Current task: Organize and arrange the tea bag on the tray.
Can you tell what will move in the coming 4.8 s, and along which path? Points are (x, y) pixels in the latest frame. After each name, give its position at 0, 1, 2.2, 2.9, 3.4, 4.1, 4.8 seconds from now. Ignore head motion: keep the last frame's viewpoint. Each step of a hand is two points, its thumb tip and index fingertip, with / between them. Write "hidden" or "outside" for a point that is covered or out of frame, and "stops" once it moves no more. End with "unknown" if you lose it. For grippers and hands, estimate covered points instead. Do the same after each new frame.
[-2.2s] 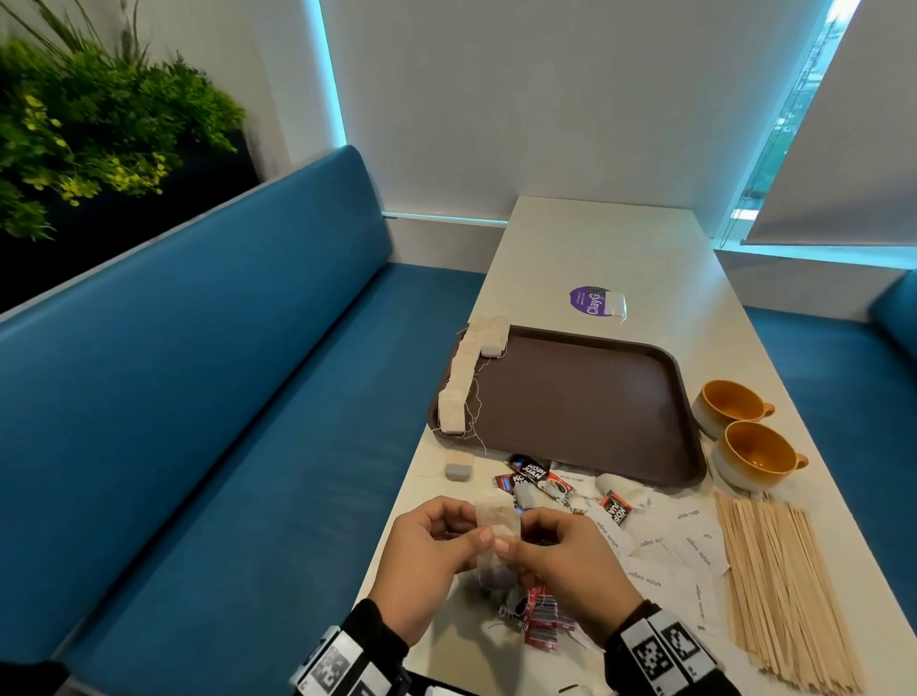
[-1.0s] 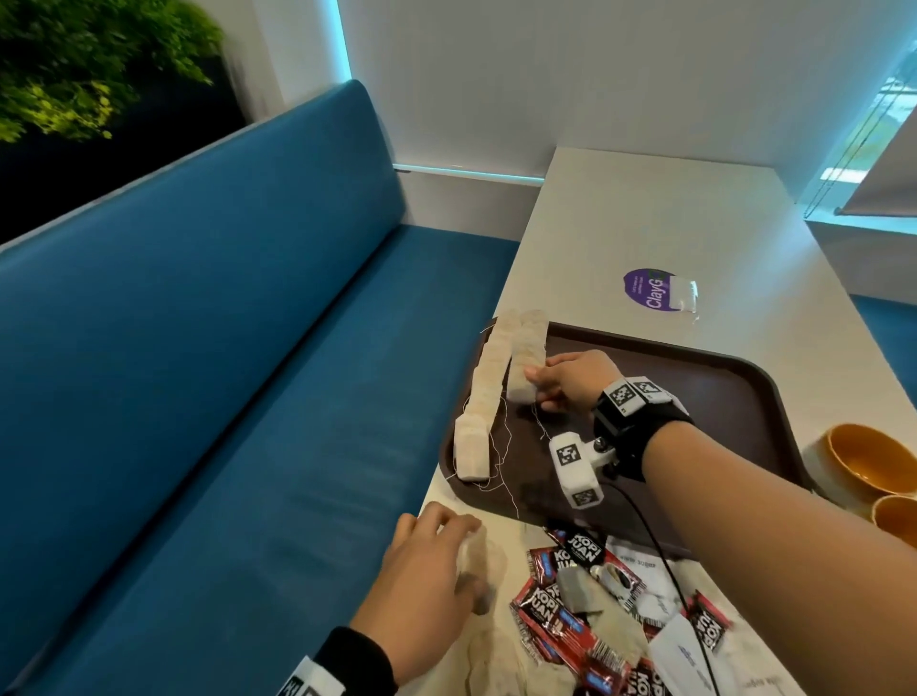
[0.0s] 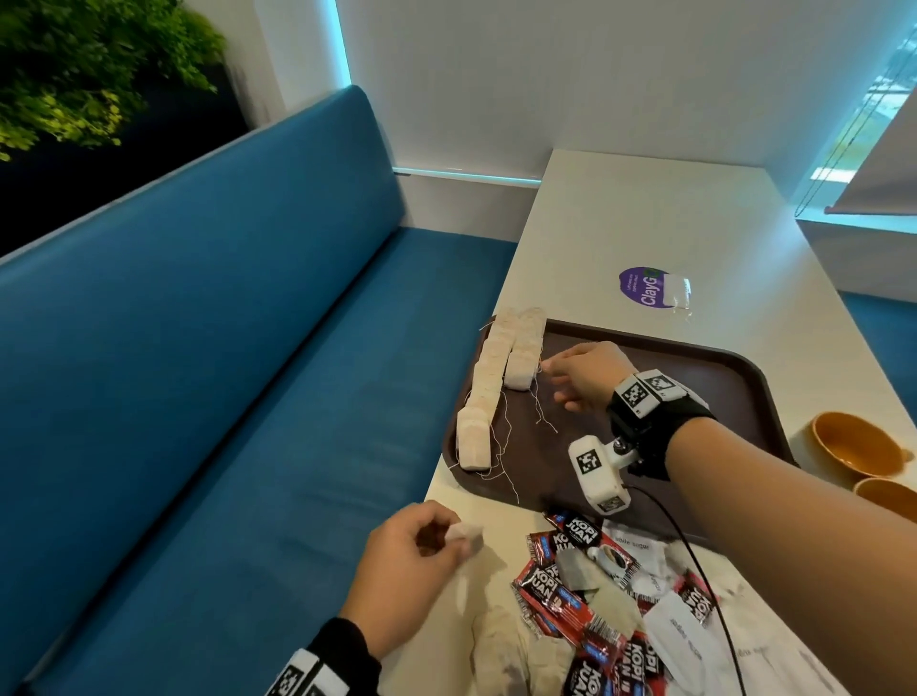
bunch of tea bags: (463, 534) outside outside outside outside outside outside
tea bag: hidden (506, 680) (516, 654) (482, 685) hidden hidden hidden
left hand: (471, 549)/(464, 545) (422, 681)/(447, 692) (446, 689)/(475, 694) outside/(478, 681) outside outside (448, 668)/(497, 671)
right hand: (542, 367)/(549, 371) (512, 657)/(493, 637) (502, 635)/(487, 562) (489, 643)/(483, 649) (477, 655)/(470, 637) outside/(543, 673) outside

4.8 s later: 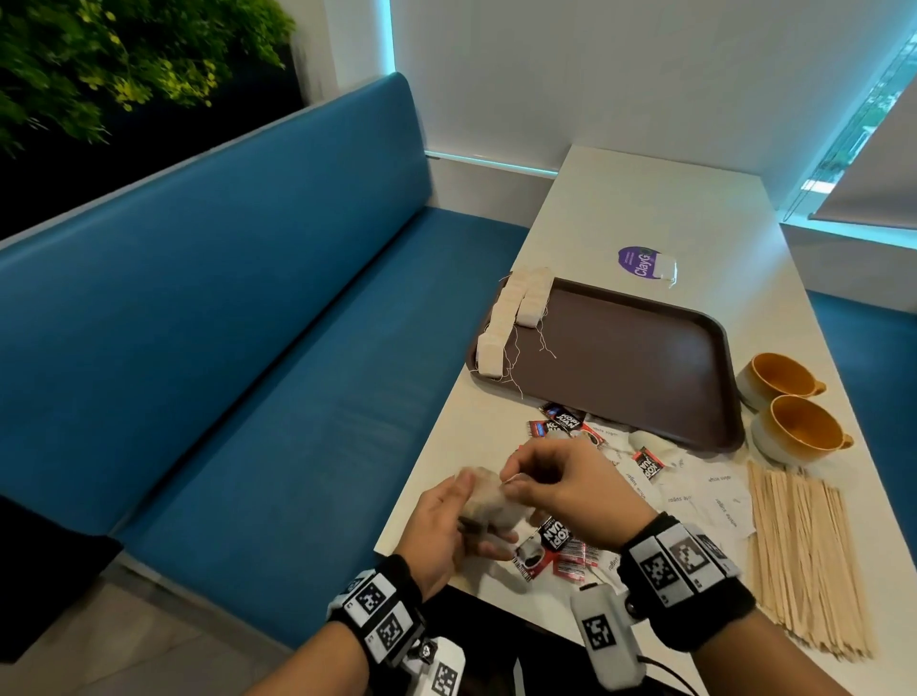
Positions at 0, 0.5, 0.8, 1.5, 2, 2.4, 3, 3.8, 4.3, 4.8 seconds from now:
bunch of tea bags: (483, 501) (472, 490) (468, 485) (473, 490) (473, 485) (474, 489) (480, 483) (483, 486) (484, 489) (486, 505)
tea bag: hidden (541, 501) (541, 496) (523, 459) (480, 483) hidden hidden hidden hidden hidden
tea bag: hidden hidden hidden hidden hidden hidden (591, 458) (514, 485) (533, 481) (497, 492)
red coffee sachet: hidden hidden hidden hidden (559, 460) (559, 460) (540, 459) (517, 442) stops
left hand: (470, 468)/(501, 485) (483, 503)/(488, 494) (484, 504)/(485, 481) (452, 460)/(487, 470) (498, 508)/(494, 482) (492, 502)/(495, 498) (500, 489)/(507, 478) (504, 485)/(511, 477) (497, 482)/(507, 477) (481, 457)/(521, 482)
right hand: (505, 490)/(506, 484) (526, 456)/(526, 448) (529, 514)/(540, 475) (535, 452)/(530, 456) (488, 482)/(485, 475) (606, 443)/(605, 438) (617, 455)/(611, 454) (522, 489)/(517, 466) (539, 468)/(529, 453) (500, 484)/(496, 469)

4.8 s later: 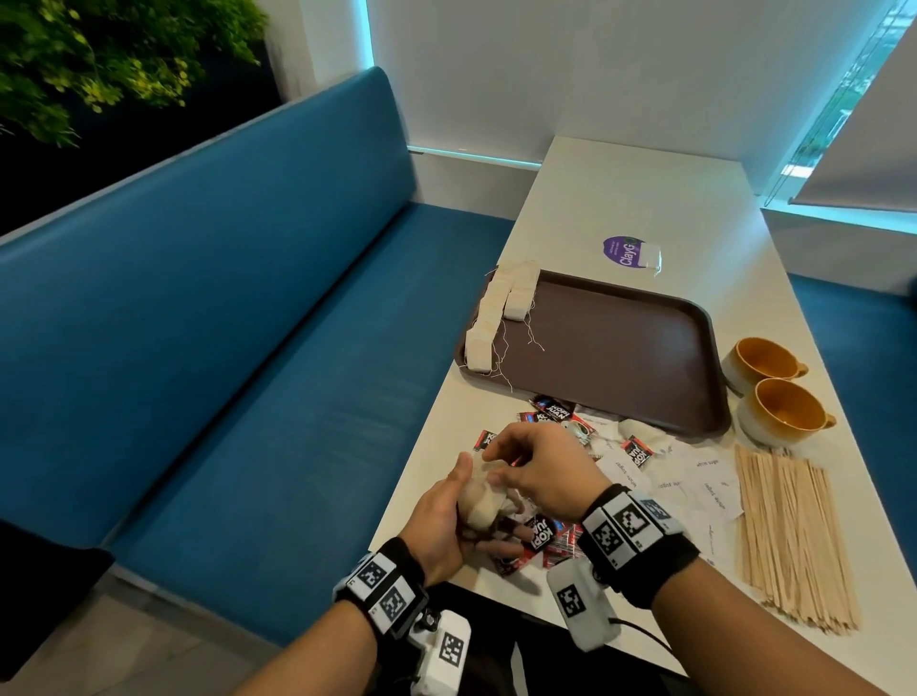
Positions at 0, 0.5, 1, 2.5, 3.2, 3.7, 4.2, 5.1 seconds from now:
bunch of tea bags: (479, 499) (482, 485) (481, 508) (469, 510) (474, 487) stops
pile of red coffee sachets: (549, 537) (549, 537) (549, 537) (580, 486) (564, 514) stops
left hand: (472, 452)/(513, 475) (492, 485)/(509, 481) (485, 461)/(509, 456) (472, 455)/(499, 479) (484, 475)/(494, 476) (481, 474)/(491, 475) (489, 472)/(499, 480) (498, 489)/(496, 474)
right hand: (491, 478)/(488, 463) (531, 430)/(533, 427) (482, 477)/(488, 473) (470, 512)/(468, 507) (535, 485)/(523, 479) (534, 476)/(536, 480) (545, 427)/(548, 432) (565, 448)/(560, 428)

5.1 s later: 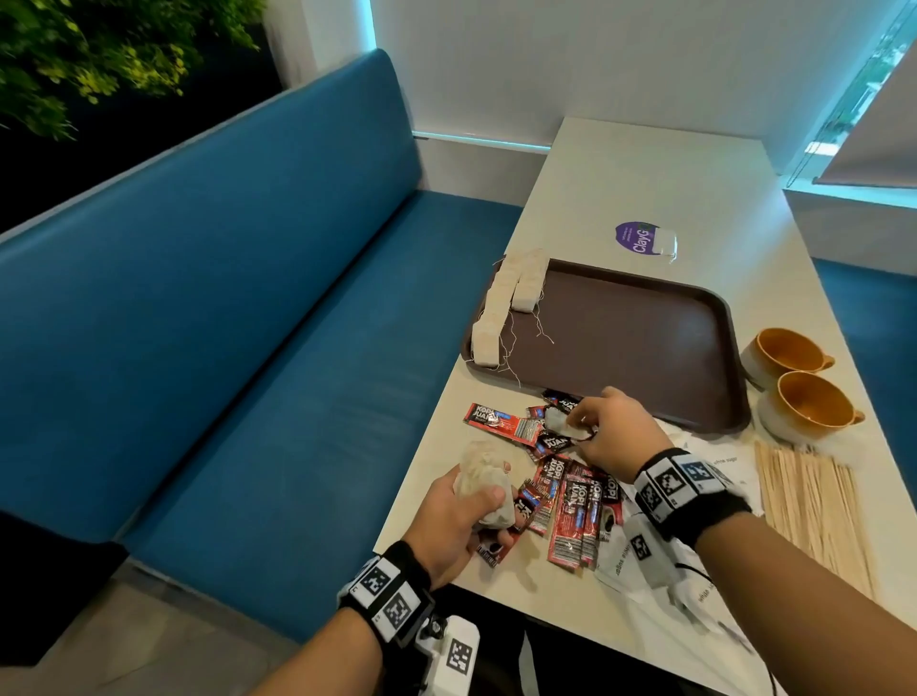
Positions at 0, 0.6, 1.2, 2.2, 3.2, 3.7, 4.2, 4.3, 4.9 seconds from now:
tea bag: (563, 423) (565, 419) (488, 482) hidden hidden hidden hidden hidden hidden
tea bag: (657, 430) (657, 430) (657, 430) (641, 443) (591, 438) (492, 475) hidden hidden hidden
pile of red coffee sachets: (566, 509) (566, 509) (566, 509) (566, 509) (566, 509) (566, 509) (566, 509) (557, 529) (554, 509)
left hand: (506, 489)/(503, 473) (515, 492)/(508, 472) (524, 508)/(518, 489) (524, 511)/(516, 486) (518, 495)/(512, 478) (510, 479)/(518, 478) (517, 500)/(510, 477) stops
right hand: (575, 445)/(570, 424) (577, 424)/(575, 419) (499, 494)/(487, 472) (660, 435)/(645, 428) (603, 439)/(588, 439) (498, 487)/(496, 472) (590, 541)/(565, 514) (583, 547)/(546, 503) (540, 466)/(542, 417)

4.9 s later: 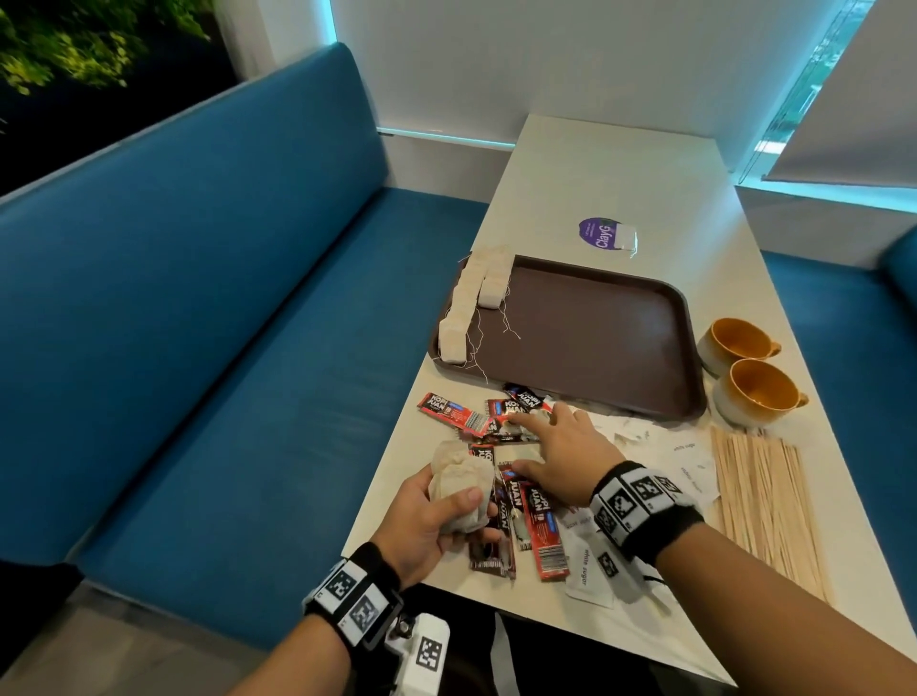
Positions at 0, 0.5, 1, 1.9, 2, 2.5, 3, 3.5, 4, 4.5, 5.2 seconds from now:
tea bag: hidden hidden hidden hidden hidden (473, 481) (506, 413) (504, 310) (489, 304) stops
pile of white sugar packets: (652, 459) (633, 506) (644, 465) stops
left hand: (484, 490)/(474, 471) (481, 494)/(473, 473) (487, 496)/(475, 471) (486, 493)/(477, 472) (488, 496)/(478, 472) (498, 518)/(485, 478) (485, 488)/(477, 476) (487, 493)/(481, 485) (484, 494)/(481, 483) (481, 497)/(481, 489) (479, 501)/(477, 475)
right hand: (507, 461)/(509, 412) (596, 494)/(593, 443) (549, 463)/(541, 425) (525, 464)/(517, 429) (531, 461)/(524, 435) (481, 473)/(489, 471) (520, 403)/(522, 406) (516, 297)/(517, 302) (492, 288)/(496, 292) (477, 309)/(483, 299) (493, 428)/(491, 419)

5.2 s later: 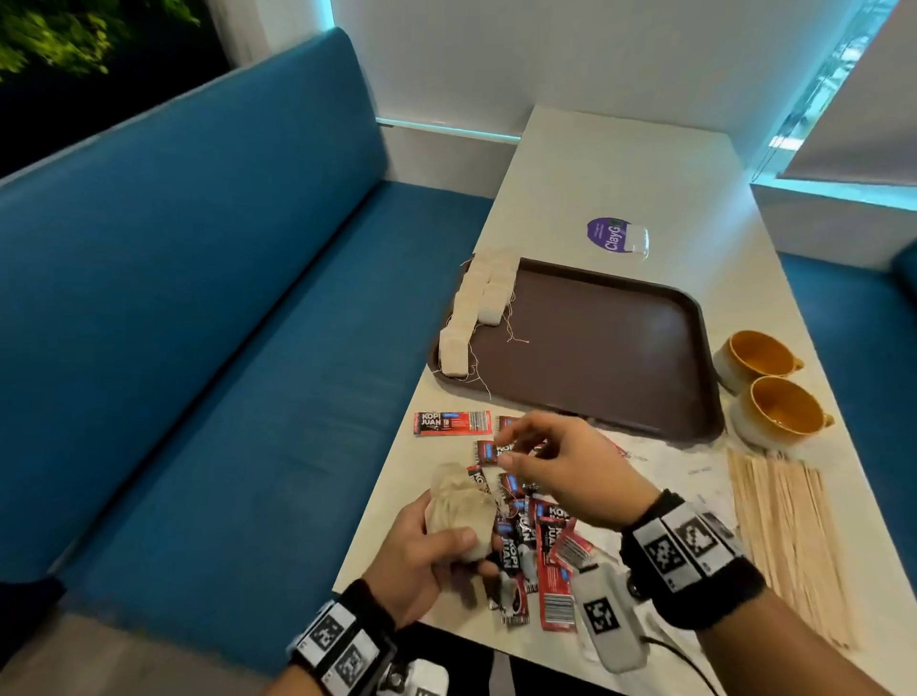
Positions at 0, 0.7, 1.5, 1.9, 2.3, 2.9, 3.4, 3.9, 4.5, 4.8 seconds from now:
tea bag: hidden (494, 522) (489, 347) (489, 323) (488, 324) (487, 328) (487, 328) (487, 328) hidden hidden
tea bag: hidden hidden hidden hidden hidden hidden (496, 512) (516, 456) (485, 346) (485, 333)
right hand: (499, 458)/(497, 447) (512, 509)/(504, 498) (496, 329)/(495, 331) (495, 302)/(500, 298) (481, 330)/(486, 317) (499, 354)/(500, 348) (506, 508)/(511, 506) (530, 446)/(531, 450) (490, 335)/(493, 338) (492, 317)/(497, 315)

